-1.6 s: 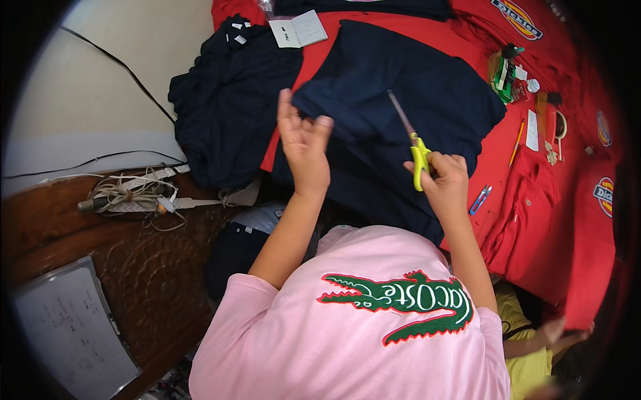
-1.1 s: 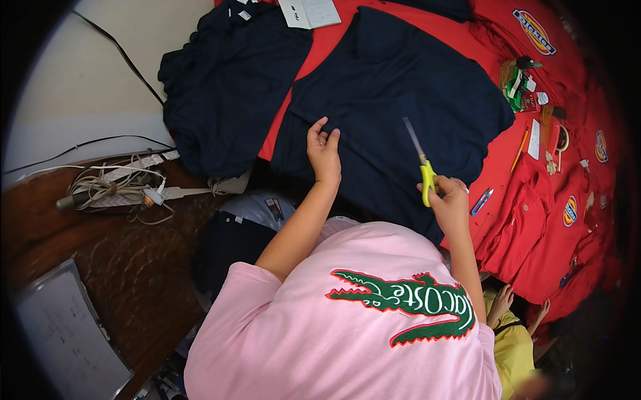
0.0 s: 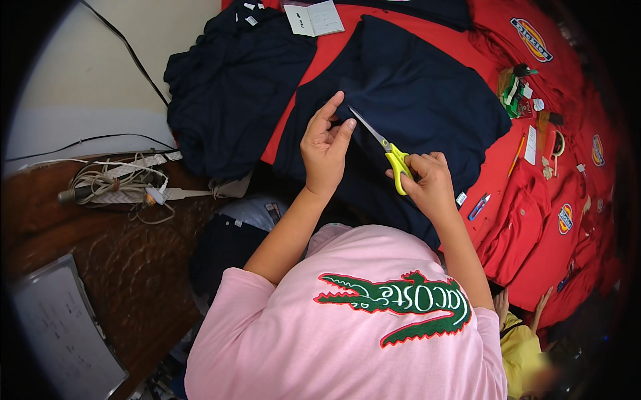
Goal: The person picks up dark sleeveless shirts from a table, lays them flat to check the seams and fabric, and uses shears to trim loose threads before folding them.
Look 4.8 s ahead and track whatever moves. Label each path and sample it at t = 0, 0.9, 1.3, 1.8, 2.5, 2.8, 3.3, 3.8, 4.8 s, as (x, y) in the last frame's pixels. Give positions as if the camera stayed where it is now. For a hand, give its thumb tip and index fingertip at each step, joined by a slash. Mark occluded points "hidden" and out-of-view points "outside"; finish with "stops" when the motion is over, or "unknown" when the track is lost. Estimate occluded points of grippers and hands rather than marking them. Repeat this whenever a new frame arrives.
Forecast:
navy sleeveless Dickies shirt: (396, 115) (393, 113) (397, 123) (397, 131) (396, 127) (394, 123) (399, 117) (405, 112) (406, 105)
yellow-handled scissors: (389, 150) (463, 125) (501, 190) (485, 222) (478, 225) (493, 225) (425, 149) (416, 170) (404, 159)
left hand: (356, 128)/(328, 90) (357, 135)/(323, 88) (320, 124)/(292, 99) (318, 128)/(319, 118) (324, 72)/(324, 67) (364, 134)/(361, 123) (385, 118)/(377, 103) (393, 143)/(394, 108) (384, 143)/(374, 93)
right hand: (395, 174)/(407, 168) (436, 146)/(436, 154) (491, 196)/(486, 201) (480, 235)/(481, 239) (470, 240)/(471, 244) (479, 238)/(476, 231) (409, 171)/(417, 179) (406, 194)/(423, 198) (402, 184)/(416, 185)

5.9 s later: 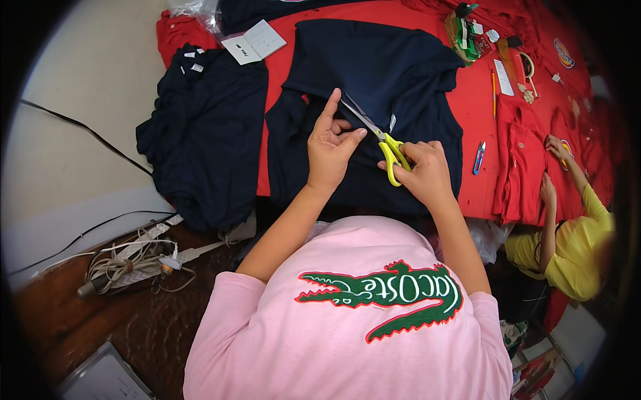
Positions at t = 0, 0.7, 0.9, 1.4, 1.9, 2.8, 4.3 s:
navy sleeveless Dickies shirt: (373, 88) (373, 86) (373, 86) (372, 97) (370, 94) (354, 115) (413, 285)
yellow-handled scissors: (383, 138) (380, 138) (381, 139) (498, 157) (492, 172) stops
left hand: (365, 133)/(340, 91) (364, 136)/(338, 95) (362, 138)/(335, 98) (348, 131)/(320, 95) (383, 166)/(390, 133) (346, 157)/(341, 159) outside/(486, 376)
right hand: (387, 164)/(406, 163) (383, 162)/(404, 164) (385, 163)/(401, 168) (492, 169)/(499, 175) (452, 136)/(464, 125) (363, 144)/(364, 142) (411, 230)/(415, 202)

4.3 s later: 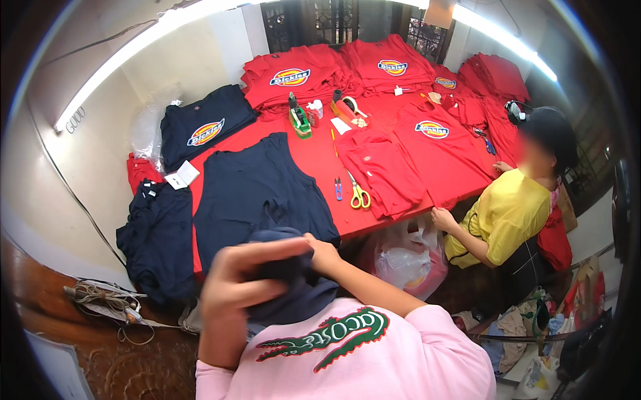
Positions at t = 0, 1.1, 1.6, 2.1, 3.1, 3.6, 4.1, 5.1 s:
navy sleeveless Dickies shirt: (280, 270) (346, 227) (256, 138) (225, 201) (249, 204) (249, 212) (251, 205) (253, 209)
left hand: (267, 299)/(291, 241) (221, 194)/(246, 119) (95, 193)/(103, 169) unknown
right hand: (301, 260)/(296, 240) (458, 156)/(442, 146) (418, 128)/(406, 118) (451, 29)/(447, 9) (336, 240)/(331, 238) (331, 221)/(325, 212) (343, 230)/(340, 226) (278, 190)/(283, 168)

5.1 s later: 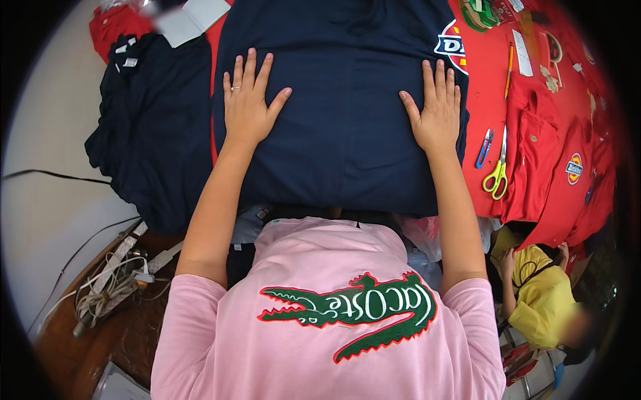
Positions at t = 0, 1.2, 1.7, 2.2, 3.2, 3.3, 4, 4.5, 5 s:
navy sleeveless Dickies shirt: (343, 105) (344, 91) (335, 99) (333, 110) (334, 116) (334, 118) (337, 117) (341, 103) (341, 109)
small blue thread snips: (484, 149) (486, 138) (385, 84) (377, 91) (367, 97) (368, 98) (370, 105) (406, 88) (389, 100)
left hand: (289, 89)/(271, 54) (343, 66)/(339, 59) (338, 83)/(341, 74) (333, 88)/(340, 85) (338, 91)/(344, 89) (339, 91)/(343, 89) (340, 98)/(344, 96) (338, 77)/(342, 71) (343, 92)/(343, 84)
right hand: (400, 91)/(427, 62) (485, 141)/(481, 136) (373, 92)/(379, 92) (372, 98)/(379, 101) (363, 103)/(366, 106) (365, 103)/(367, 106) (367, 105)/(365, 118) (388, 86)/(395, 89) (368, 98)/(375, 102)

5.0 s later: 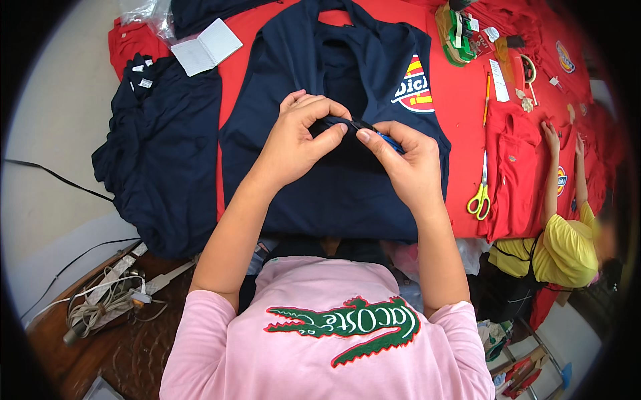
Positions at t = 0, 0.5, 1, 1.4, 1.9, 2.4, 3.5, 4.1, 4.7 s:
navy sleeveless Dickies shirt: (339, 145) (338, 145) (337, 142) (337, 141) (337, 139) (338, 136) (332, 139) (332, 139) (358, 231)
small blue thread snips: (381, 136) (370, 131) (380, 125) (367, 120) (380, 118) (380, 118) (462, 160) (459, 191) (459, 191)
left hand: (342, 130)/(343, 123) (344, 129)/(344, 123) (344, 110)/(345, 106) (345, 109)/(347, 104) (342, 106)/(343, 101) (351, 107)/(351, 106) (238, 108)/(224, 99) (251, 219)/(234, 215) (286, 293)/(281, 311)
right hand: (363, 135)/(369, 138) (364, 132)/(364, 139) (365, 130)/(378, 126) (354, 125)/(370, 123) (365, 119)/(376, 120) (366, 119)/(372, 121) (454, 152)/(456, 154) (331, 190)/(319, 171) (289, 276)/(242, 271)

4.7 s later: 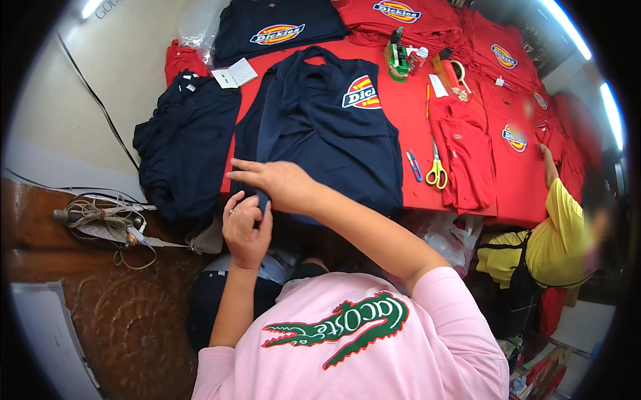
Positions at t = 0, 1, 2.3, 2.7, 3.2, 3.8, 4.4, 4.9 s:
navy sleeveless Dickies shirt: (316, 140) (362, 57) (321, 135) (321, 135) (321, 135) (321, 135) (321, 135) (316, 138)
small blue thread snips: (414, 166) (414, 166) (414, 166) (414, 166) (414, 166) (414, 166) (407, 169) (342, 196)
left hand: (265, 204)/(258, 214) (155, 85)/(151, 73) (319, 129)/(314, 106) (322, 98)/(314, 79) (312, 146)/(308, 123) (271, 240)/(279, 223) (325, 202)/(322, 205) (324, 196)/(323, 190)
right hand: (270, 197)/(237, 178) (491, 95)/(494, 84) (325, 131)/(331, 108) (344, 103)/(354, 84) (374, 161)/(378, 142) (350, 207)/(345, 184) (407, 171)/(406, 169) (338, 202)/(340, 199)

